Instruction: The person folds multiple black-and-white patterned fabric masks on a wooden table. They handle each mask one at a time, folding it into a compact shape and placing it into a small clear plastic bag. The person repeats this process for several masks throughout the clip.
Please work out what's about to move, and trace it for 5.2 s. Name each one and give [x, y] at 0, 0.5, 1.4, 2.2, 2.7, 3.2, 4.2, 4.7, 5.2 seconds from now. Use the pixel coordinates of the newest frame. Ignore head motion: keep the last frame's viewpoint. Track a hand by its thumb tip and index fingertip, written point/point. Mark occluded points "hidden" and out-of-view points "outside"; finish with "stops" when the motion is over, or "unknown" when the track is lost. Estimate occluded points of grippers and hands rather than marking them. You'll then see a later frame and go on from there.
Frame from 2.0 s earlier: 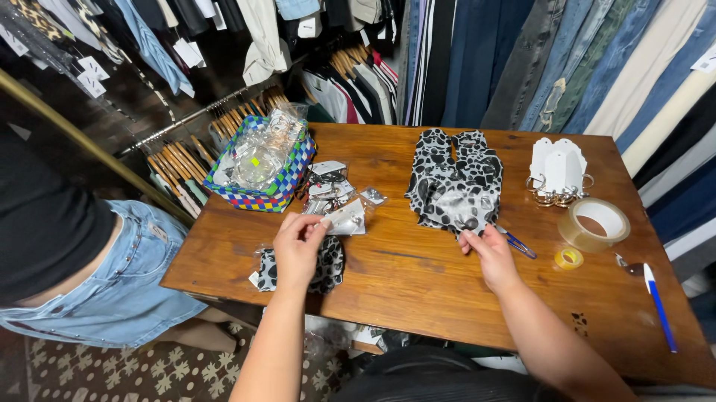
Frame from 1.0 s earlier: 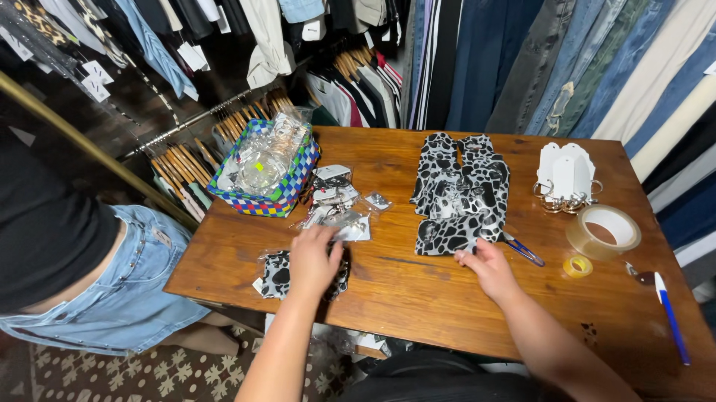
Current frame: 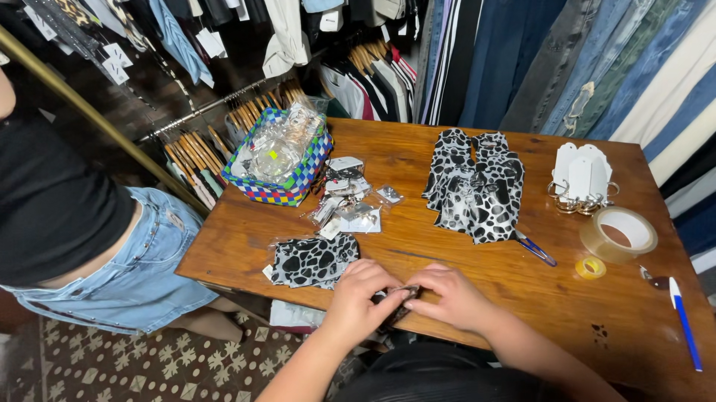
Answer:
black-and-white patterned pouch: [398, 297] [343, 271] [320, 257] [313, 264] stops
black-and-white patterned pouch: [493, 214] [493, 214] [490, 211] [439, 240] [427, 258] [426, 261] [422, 265] [423, 268] [414, 268]
left hand: [409, 293]/[401, 290] [305, 259]/[308, 261] [329, 261]/[319, 245] [379, 266]/[375, 250] [408, 273]/[407, 272] [398, 263]/[406, 262] [403, 268]/[399, 264] [403, 271]/[400, 266] [391, 268]/[388, 270]
right hand: [404, 305]/[405, 293] [416, 290]/[416, 285] [478, 229]/[505, 201] [443, 253]/[447, 244] [439, 262]/[435, 253] [437, 268]/[432, 259] [430, 275]/[426, 268] stops

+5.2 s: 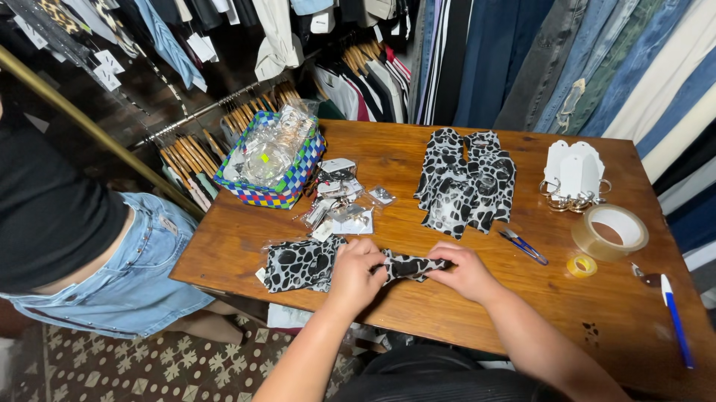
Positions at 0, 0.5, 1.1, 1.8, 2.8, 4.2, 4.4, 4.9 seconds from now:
black-and-white patterned pouch: [409, 267] [410, 256] [423, 242] [431, 237] stops
white jewelry card with thin chain: hidden [355, 241] [339, 229] [377, 235] [409, 265] [407, 288] [409, 293] [403, 315]
left hand: [387, 267]/[384, 269] [332, 245]/[331, 244] [314, 242]/[315, 239] [360, 264]/[360, 261] [402, 288]/[399, 287] [391, 258]/[381, 269] [387, 266]/[380, 277] [418, 269]/[408, 284]
right hand: [426, 273]/[425, 266] [426, 265]/[429, 259] [436, 260]/[442, 244] [410, 284]/[406, 256] [414, 279]/[408, 262] [412, 303]/[396, 288] [416, 307]/[401, 293] [405, 334]/[396, 323]

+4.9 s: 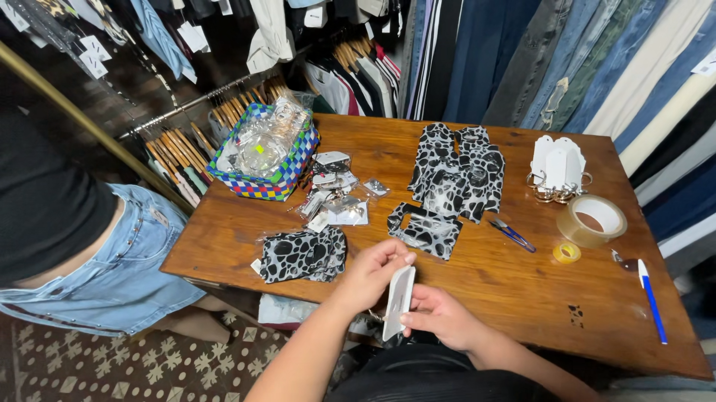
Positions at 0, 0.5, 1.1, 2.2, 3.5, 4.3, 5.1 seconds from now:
black-and-white patterned pouch: [425, 230] [425, 230] [425, 230] [425, 230] [425, 230] [425, 230] [414, 255]
white jewelry card with thin chain: [398, 301] [427, 273] [426, 269] [394, 248] [338, 254] [350, 170] [351, 173]
left hand: [414, 256]/[404, 270] [400, 280]/[407, 280] [394, 283]/[387, 291] [375, 251]/[380, 250] [318, 253]/[323, 255] [367, 188]/[363, 176] [383, 241]/[381, 228]
right hand: [400, 320]/[391, 311] [411, 288]/[409, 283] [416, 285]/[414, 277] [399, 287]/[393, 290] [400, 289]/[391, 282] [399, 289]/[394, 285] [419, 258]/[419, 246]

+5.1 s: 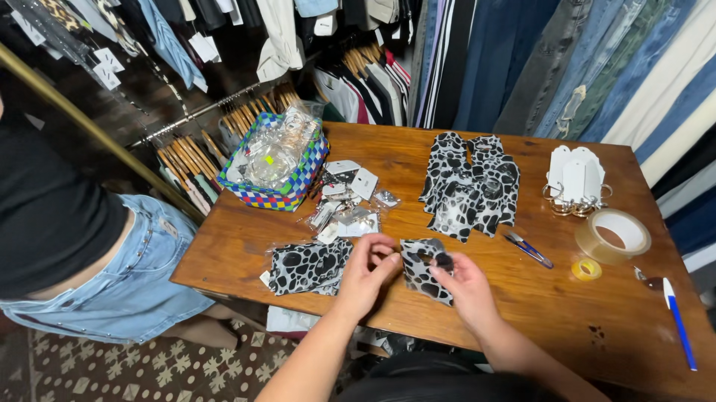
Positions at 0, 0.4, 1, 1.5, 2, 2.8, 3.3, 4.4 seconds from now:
black-and-white patterned pouch: [427, 270] [400, 287] [291, 264] [306, 263] stops
black-and-white patterned pouch: [454, 213] [454, 213] [454, 213] [454, 213] [449, 216] [438, 228] [413, 265] [406, 274]
white card with black cord necklace: hidden hidden hidden hidden hidden hidden [405, 249] [388, 267]
left hand: [396, 257]/[394, 243] [387, 301]/[391, 299] [259, 248]/[264, 258] [317, 259]/[303, 239] [348, 280]/[315, 251] [390, 285]/[380, 259] [418, 289]/[414, 269] [368, 268]/[365, 269]
right hand: [432, 272]/[432, 259] [425, 271]/[421, 260] [419, 287]/[415, 292] [437, 275]/[434, 278] [444, 239]/[451, 209] [438, 252]/[442, 256] [432, 293]/[441, 261] [432, 287]/[431, 278]

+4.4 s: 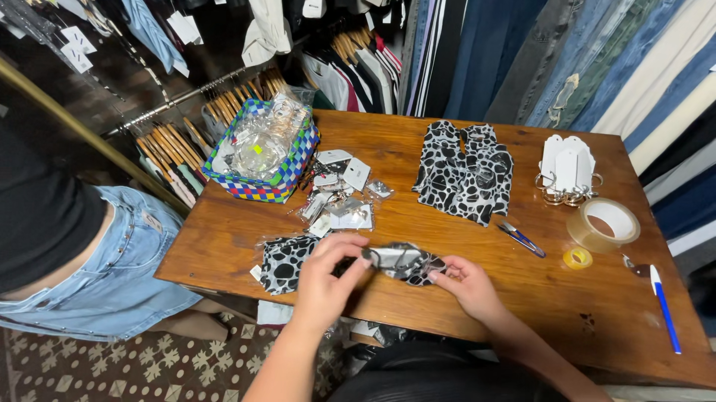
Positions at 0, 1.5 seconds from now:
black-and-white patterned pouch: [405, 265] [439, 279]
white card with black cord necklace: [388, 258] [345, 172]
left hand: [368, 260]/[365, 260] [423, 283]/[420, 280]

